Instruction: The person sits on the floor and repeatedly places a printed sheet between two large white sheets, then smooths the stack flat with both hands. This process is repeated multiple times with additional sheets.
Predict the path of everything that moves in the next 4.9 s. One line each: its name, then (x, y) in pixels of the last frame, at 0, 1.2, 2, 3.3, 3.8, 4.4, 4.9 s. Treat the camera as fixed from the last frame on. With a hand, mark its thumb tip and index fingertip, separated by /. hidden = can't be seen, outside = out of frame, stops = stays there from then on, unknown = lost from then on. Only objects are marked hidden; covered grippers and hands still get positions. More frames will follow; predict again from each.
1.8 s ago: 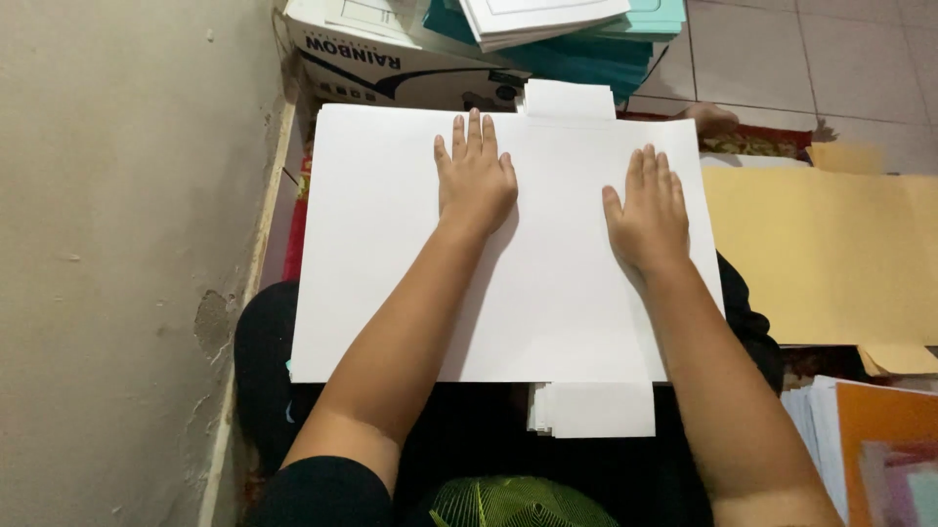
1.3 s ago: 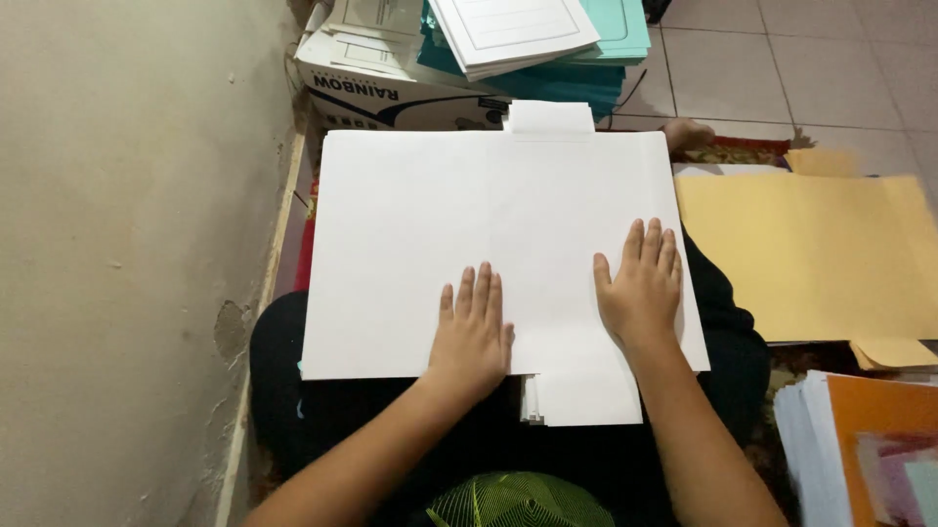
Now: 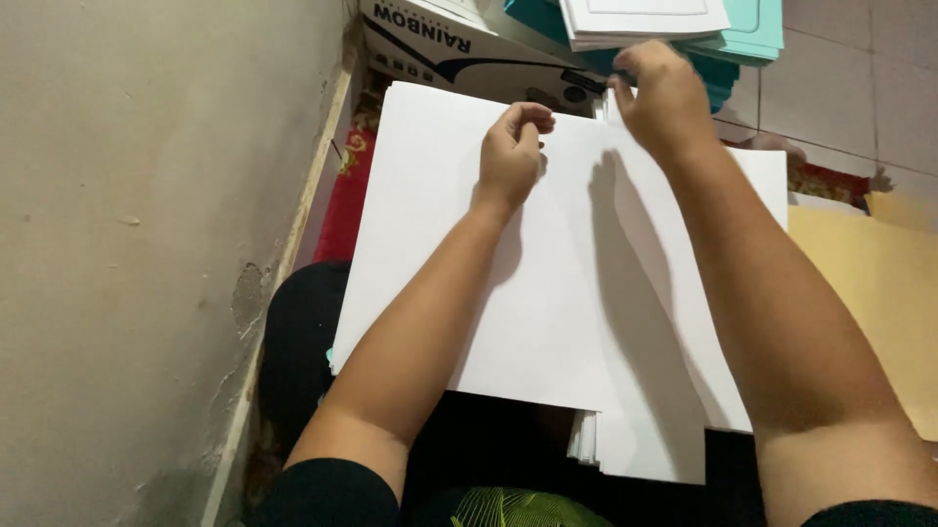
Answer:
white printed paper folder: (642, 13) (624, 17) (622, 14) (636, 109) (699, 284) (678, 294) (673, 292)
left hand: (526, 126)/(551, 120) (533, 131)/(557, 131) (537, 130)/(558, 130) (564, 178)/(564, 116) (589, 334)/(586, 253) (573, 301)/(575, 214) (576, 269)/(576, 208)
right hand: (614, 78)/(618, 62) (591, 26)/(593, 26) (578, 37)/(595, 23) (708, 265)/(707, 234) (748, 389)/(768, 345) (747, 388)/(766, 343) (749, 395)/(773, 351)

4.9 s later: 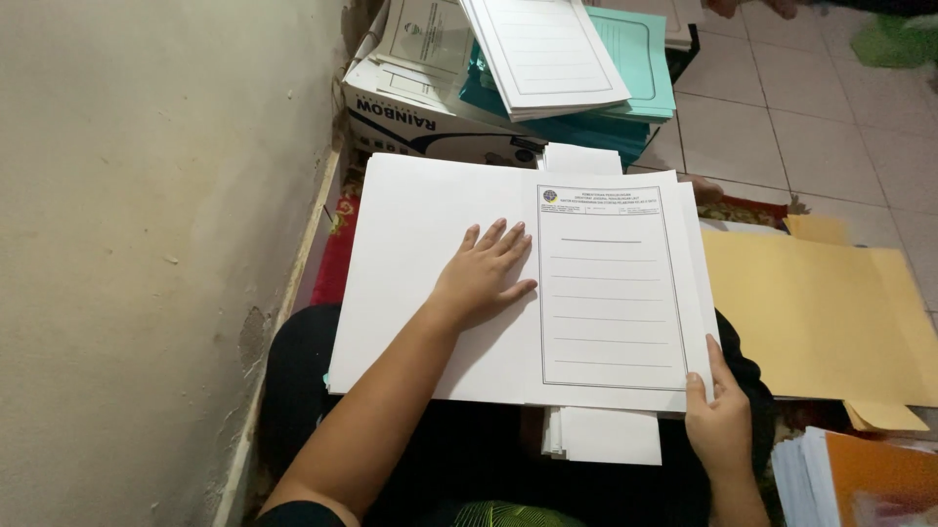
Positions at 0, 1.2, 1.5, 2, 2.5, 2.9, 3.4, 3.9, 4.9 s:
white printed paper folder: (610, 290) (617, 289) (611, 267) (529, 282) (543, 286) (536, 288) (523, 284) (519, 287) (529, 288)
left hand: (535, 284)/(530, 236) (534, 293)/(528, 239) (520, 272)/(529, 244) (290, 227)/(330, 202) (545, 244)/(545, 214) (541, 238)/(542, 208) (555, 246)/(543, 210) (558, 242)/(536, 204) (557, 277)/(537, 238)
right hand: (696, 379)/(710, 340) (768, 339)/(715, 324) (570, 352)/(583, 320) (517, 351)/(523, 306) (528, 347)/(522, 305) (606, 330)/(622, 299) (635, 271)/(654, 244) (655, 353)/(663, 315) (645, 286)/(660, 257)

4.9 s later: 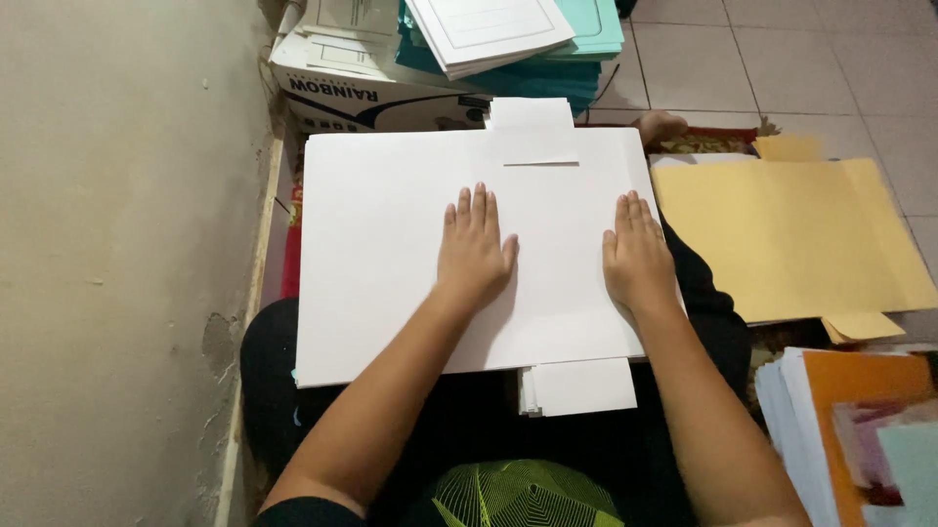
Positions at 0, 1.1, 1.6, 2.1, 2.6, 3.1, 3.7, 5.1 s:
left hand: (514, 237)/(491, 199) (502, 204)/(493, 170) (501, 205)/(494, 173) (509, 206)/(503, 174) (523, 197)/(525, 164) (516, 193)/(502, 145) (516, 198)/(490, 163) (519, 325)/(508, 284)
right hand: (609, 233)/(622, 201) (596, 248)/(603, 232) (601, 343)/(607, 381) (561, 332)/(570, 317) (526, 300)/(545, 272) (520, 150)/(527, 125) (511, 130)/(521, 129) (603, 283)/(616, 246)

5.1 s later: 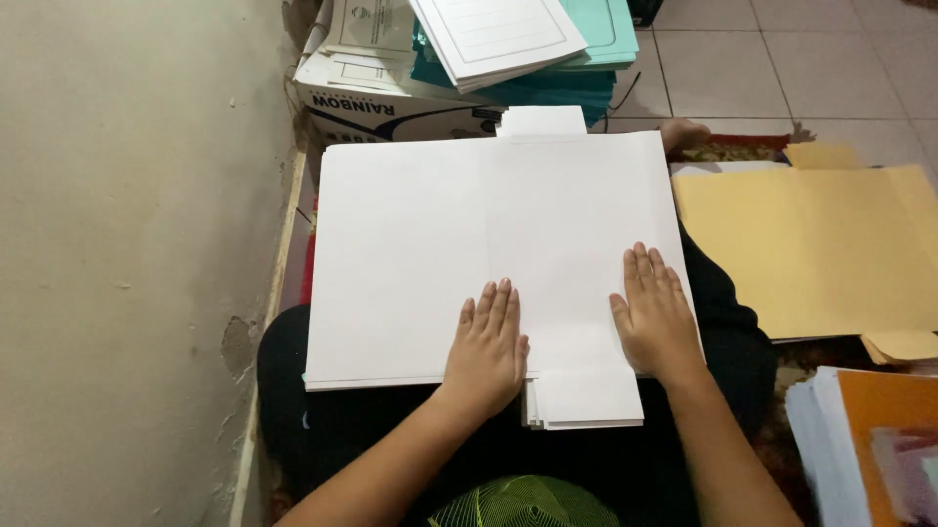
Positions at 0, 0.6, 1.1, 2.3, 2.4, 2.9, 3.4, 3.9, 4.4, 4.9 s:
white printed paper folder: (498, 29) (498, 29) (498, 29) (498, 29) (498, 29) (498, 29) (477, 45) (475, 32) (476, 110) (582, 251)
left hand: (523, 337)/(514, 295) (511, 156)/(490, 124) (485, 225)/(485, 189) (490, 204)/(482, 170) (488, 188)/(479, 156) (461, 130)/(454, 74) (459, 135)/(453, 84) (456, 128)/(451, 81) (478, 155)/(468, 115) (488, 235)/(484, 205)
right hand: (613, 296)/(627, 258) (617, 297)/(632, 252) (547, 294)/(559, 251) (589, 195)/(630, 174) (571, 208)/(609, 183) (515, 137)/(513, 119) (465, 87)/(461, 68) (475, 47)/(474, 45) (576, 193)/(583, 163) (673, 305)/(688, 259)

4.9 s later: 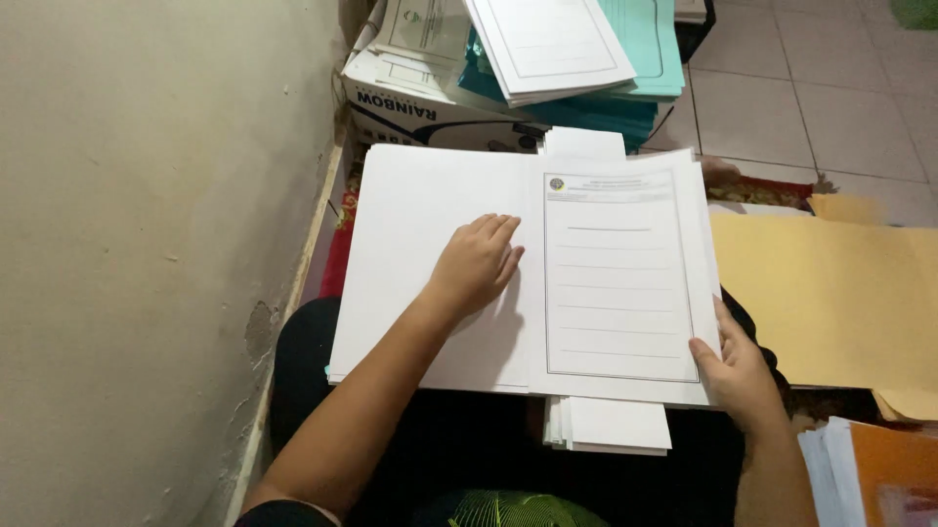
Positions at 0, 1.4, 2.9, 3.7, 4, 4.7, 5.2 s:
white printed paper folder: (619, 278) (605, 281) (617, 266) (512, 275) (524, 274) (530, 275) (518, 270)
left hand: (520, 251)/(519, 221) (530, 299)/(528, 237) (525, 283)/(528, 242) (369, 225)/(388, 195) (541, 231)/(537, 202) (534, 234)/(536, 205) (539, 242)/(543, 212)
right hand: (695, 341)/(712, 298) (673, 337)/(707, 297) (690, 306)/(645, 281) (506, 347)/(512, 296) (498, 347)/(506, 293) (588, 324)/(625, 290) (624, 262)/(648, 230)

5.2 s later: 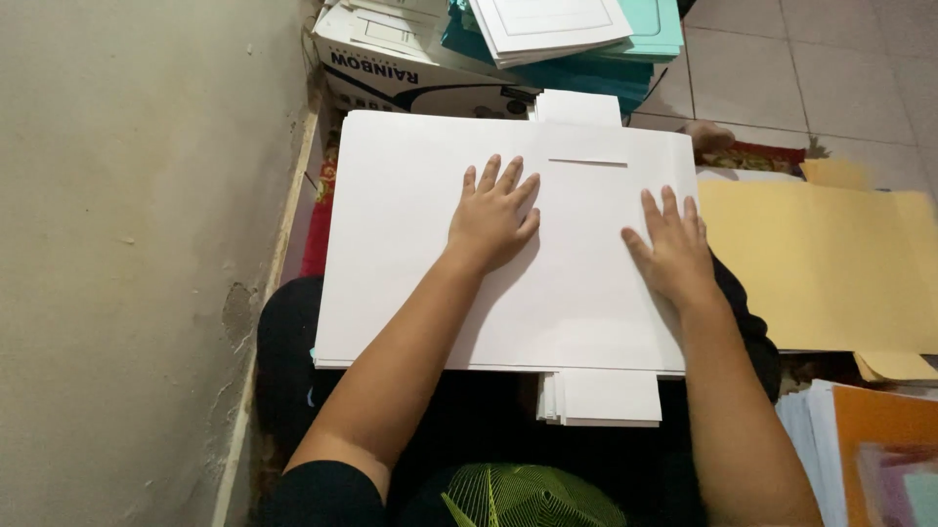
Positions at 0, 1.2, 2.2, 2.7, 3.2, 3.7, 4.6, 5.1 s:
right hand: (622, 230)/(646, 196) (651, 215)/(660, 183) (638, 202)/(653, 167) (646, 352)/(658, 309) (624, 334)/(633, 333) (626, 331)/(633, 334) (576, 333)/(595, 341) (566, 268)/(586, 233)

